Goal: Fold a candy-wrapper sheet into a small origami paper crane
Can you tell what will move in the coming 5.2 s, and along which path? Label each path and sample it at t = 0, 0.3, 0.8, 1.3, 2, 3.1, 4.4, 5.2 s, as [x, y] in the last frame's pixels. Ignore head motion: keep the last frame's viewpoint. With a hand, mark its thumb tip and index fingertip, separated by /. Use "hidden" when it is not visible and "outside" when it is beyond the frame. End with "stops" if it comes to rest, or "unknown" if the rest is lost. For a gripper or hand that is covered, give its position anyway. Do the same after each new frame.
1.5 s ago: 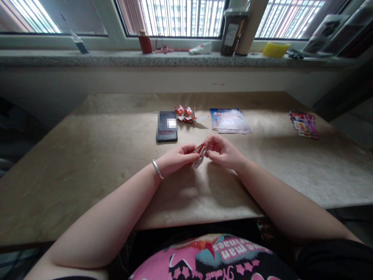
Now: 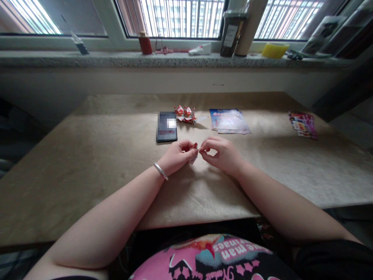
red and white folded candy wrapper: [195, 153] [194, 153] [193, 153] [196, 154] [193, 154] [195, 149] [199, 144] [199, 147]
right hand: [202, 153]/[203, 155] [202, 152]/[202, 154] [202, 150]/[203, 153] [203, 147]/[203, 150] [200, 150]/[203, 154] [198, 154]/[201, 155] [199, 147]/[206, 151] [205, 141]/[203, 144]

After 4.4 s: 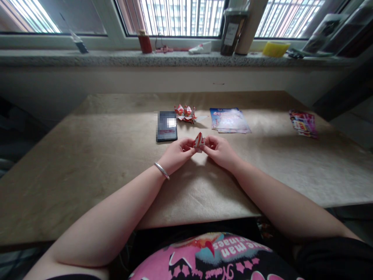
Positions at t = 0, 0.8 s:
right hand: [199, 147]/[206, 150] [206, 140]/[204, 143]

